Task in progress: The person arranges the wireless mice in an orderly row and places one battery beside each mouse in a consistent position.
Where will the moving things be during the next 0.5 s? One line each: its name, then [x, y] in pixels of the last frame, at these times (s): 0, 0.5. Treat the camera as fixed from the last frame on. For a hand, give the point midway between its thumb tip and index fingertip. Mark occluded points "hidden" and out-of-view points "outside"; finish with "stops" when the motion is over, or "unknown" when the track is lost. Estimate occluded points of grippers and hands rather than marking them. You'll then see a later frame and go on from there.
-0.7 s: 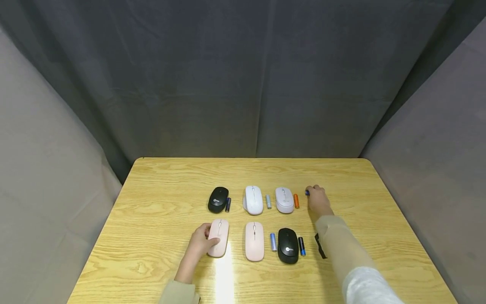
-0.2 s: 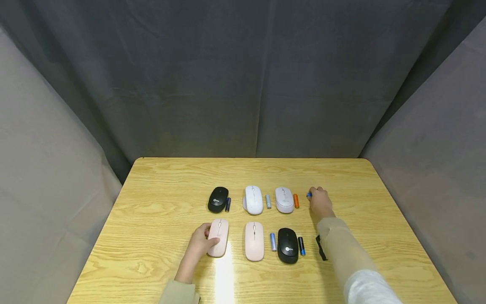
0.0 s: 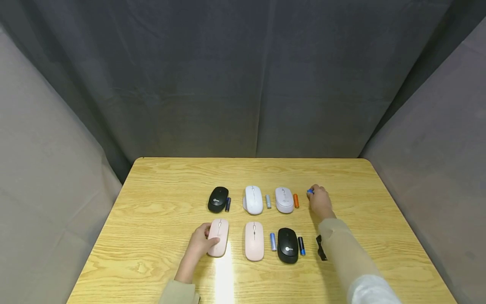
blue battery: [310, 192] [287, 185]
right hand: [314, 190] [296, 179]

